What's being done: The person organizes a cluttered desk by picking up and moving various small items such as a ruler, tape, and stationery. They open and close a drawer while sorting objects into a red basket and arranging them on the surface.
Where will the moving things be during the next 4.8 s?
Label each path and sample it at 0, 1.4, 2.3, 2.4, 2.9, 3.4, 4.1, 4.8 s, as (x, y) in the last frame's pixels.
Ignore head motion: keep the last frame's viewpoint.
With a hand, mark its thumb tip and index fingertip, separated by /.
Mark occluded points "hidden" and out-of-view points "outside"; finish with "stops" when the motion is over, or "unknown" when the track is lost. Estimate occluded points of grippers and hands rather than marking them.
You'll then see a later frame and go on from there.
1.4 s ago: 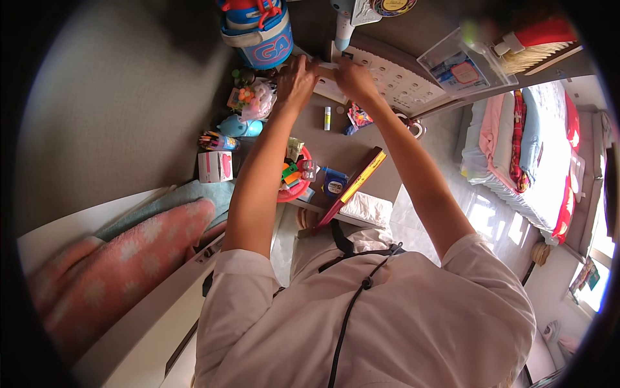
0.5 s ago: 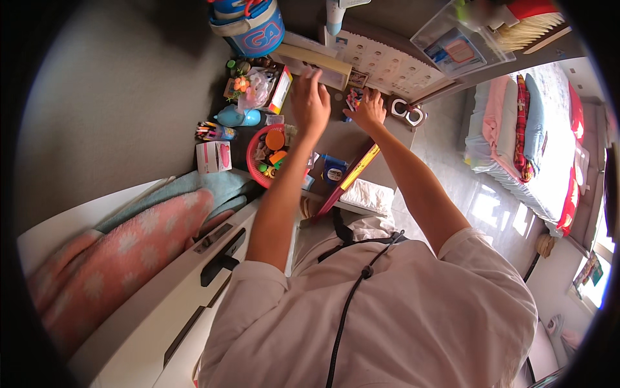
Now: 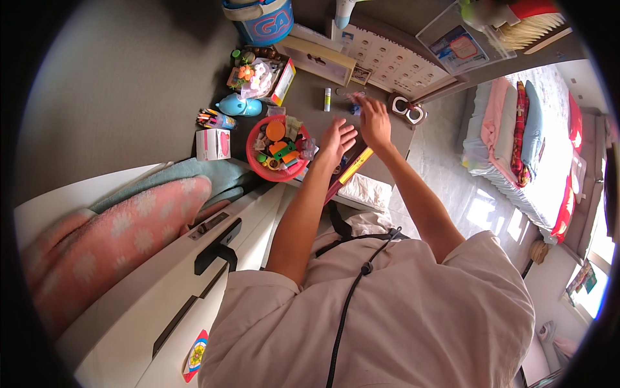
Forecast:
stack of trading cards: (357, 100) (348, 150) (293, 209) (289, 213) (289, 218) (296, 212) (287, 191) (290, 196)
glue stick: (327, 100) (327, 100) (327, 100) (327, 100) (327, 100) (327, 100) (276, 167) hidden
left hand: (337, 116)/(348, 120) (340, 129)/(345, 124) (281, 190)/(288, 187) (276, 195)/(283, 194) (275, 202)/(281, 201) (283, 195)/(290, 193) (271, 172)/(279, 171) (278, 175)/(284, 175)
right hand: (363, 114)/(359, 98) (354, 149)/(353, 147) (322, 222)/(314, 209) (320, 228)/(312, 217) (319, 211)/(315, 205) (329, 115)/(329, 105) (288, 177)/(280, 166) (345, 116)/(350, 105)

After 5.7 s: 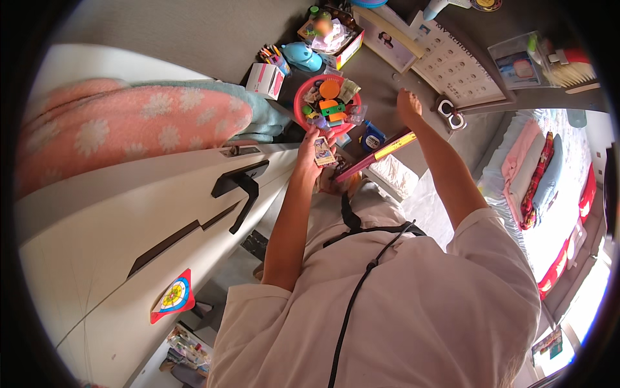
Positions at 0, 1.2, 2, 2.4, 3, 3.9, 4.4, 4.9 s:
stack of trading cards: (324, 151) (321, 151) (317, 149) (316, 140) (322, 134) (332, 126) (330, 128) (350, 121)
thin metal hook: (400, 89) (359, 87) hidden hidden hidden hidden hidden hidden
red plastic basket: (327, 106) (327, 106) (327, 106) (327, 106) (328, 106) (363, 80) (369, 76) (370, 79)
left hand: (315, 129)/(320, 126) (312, 127)/(318, 126) (307, 126)/(314, 127) (307, 118)/(312, 119) (300, 119)/(297, 116) (330, 106)/(330, 103) (319, 106)/(327, 107) (333, 109)/(338, 105)
right hand: (401, 101)/(402, 94) (364, 91)/(366, 88) (346, 67)/(345, 72) (347, 77)/(342, 78) (360, 116)/(363, 115) (382, 98)/(387, 93) (383, 89)/(387, 88) (358, 127)/(359, 135)

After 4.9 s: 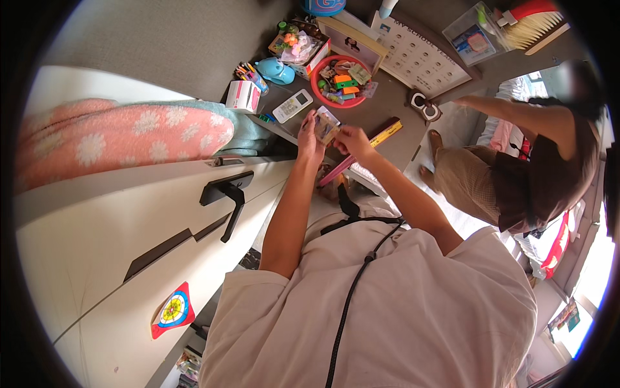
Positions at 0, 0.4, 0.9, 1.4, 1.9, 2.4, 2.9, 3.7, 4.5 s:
stack of trading cards: (326, 126) (353, 91) hidden hidden hidden hidden hidden hidden hidden
light blue card pack: (317, 144) (317, 144) (317, 144) (317, 144) (308, 139) (333, 79) (328, 79) stops
yellow and maroon folded fan: (366, 147) (366, 147) (366, 147) (366, 147) (366, 147) (366, 147) (365, 148) (312, 70) (255, 18)
left hand: (309, 117)/(314, 113) (303, 131)/(311, 128) (303, 140)/(309, 137) (306, 148)/(310, 145) (306, 155)/(309, 151) (309, 152)/(312, 150) (345, 171)/(339, 158) (317, 122)/(308, 111) (288, 140)/(286, 134)
right hand: (335, 131)/(337, 138) (343, 102)/(344, 102) (337, 103)/(341, 100) (326, 145)/(327, 136) (316, 142)/(323, 135) (339, 87)/(347, 79) (371, 136)/(375, 132) (312, 75)/(315, 62) (264, 20)/(265, 16)

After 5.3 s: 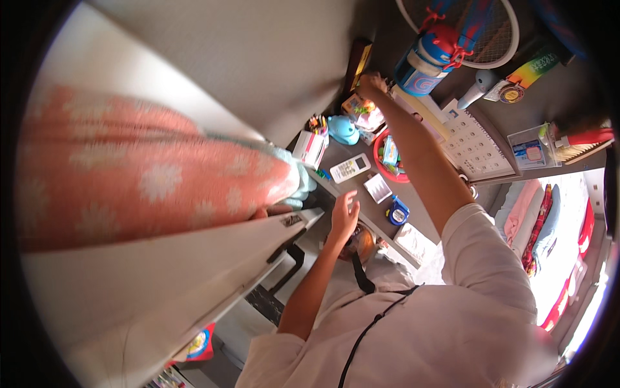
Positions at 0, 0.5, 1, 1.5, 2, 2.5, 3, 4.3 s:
yellow and maroon folded fan: (356, 73) (319, 114) stops
small bottle with green cap: hidden hidden (371, 77) (368, 203) (359, 252) hidden hidden hidden
white remote control: (350, 168) (350, 168) (350, 168) (350, 168) (350, 168) (350, 168) (354, 163) (437, 243)
left hand: (358, 202)/(354, 192) (349, 214)/(347, 206) (363, 213)/(361, 204) (368, 213)/(359, 193) (356, 241)/(354, 235) (359, 219)/(358, 213) (349, 178)/(345, 160) (427, 254)/(424, 235)
right hand: (361, 87)/(364, 81) (363, 76)/(364, 71) (369, 81)/(375, 69) (370, 205)/(375, 194) (370, 241)/(371, 232) (376, 236)/(376, 229) (390, 246)/(393, 237) (439, 232)/(446, 230)

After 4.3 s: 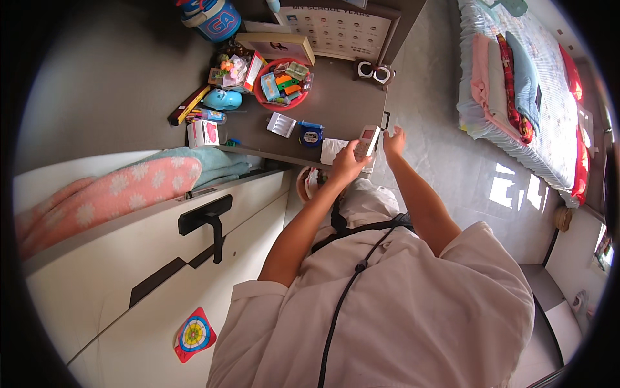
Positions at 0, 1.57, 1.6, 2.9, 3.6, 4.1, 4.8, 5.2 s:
white remote control: (366, 143) (381, 152) (382, 151) (393, 126) (393, 126) hidden hidden hidden
drawer with black handle: (386, 120) (374, 123) (374, 123) (430, 136) (412, 130) (385, 122) (381, 122) hidden
blue tape measure: (310, 137) (310, 137) (310, 137) (310, 137) (310, 137) (310, 137) (305, 138) (286, 96)
left hand: (368, 158)/(355, 142) (382, 169)/(370, 155) (382, 169)/(371, 154) (366, 163)/(367, 153) (354, 170)/(355, 149) (351, 182)/(353, 161) (325, 176)/(322, 158) (325, 181)/(318, 158)
right hand: (384, 131)/(392, 125) (375, 120)/(375, 125) (376, 119)/(376, 125) (403, 140)/(403, 137) (403, 143)/(401, 152) (379, 135)/(374, 144) (309, 150)/(302, 126) (288, 108)/(280, 86)

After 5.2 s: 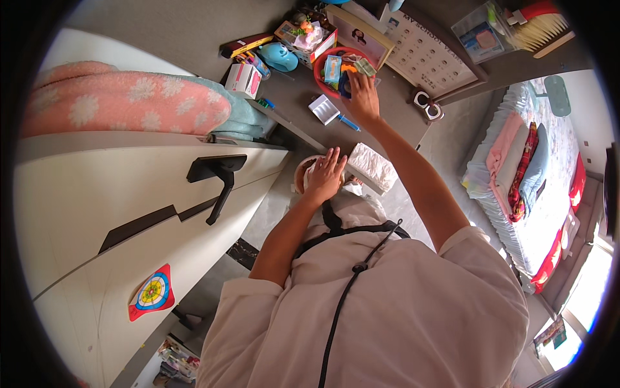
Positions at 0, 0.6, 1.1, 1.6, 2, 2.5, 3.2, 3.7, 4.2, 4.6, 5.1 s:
blue pen: (349, 122) (349, 122) (338, 121) (321, 67) stops
white battery holder: (324, 110) (324, 110) (324, 110) (324, 110) (324, 110) (319, 105) (348, 61) stops
small blue plastic piece: (268, 102) (268, 102) (268, 102) (268, 102) (268, 102) (268, 102) (268, 102) (268, 102) (277, 81) (284, 90) (269, 82)
right hand: (343, 97)/(349, 73) (347, 93)/(352, 87) (345, 128)/(342, 115) (323, 65)/(316, 54) (323, 72)/(314, 59) (321, 120)/(319, 104) (344, 68)/(348, 55) (282, 110)/(283, 103) (289, 84)/(290, 82) (295, 92)/(293, 88) (281, 90)/(278, 83)

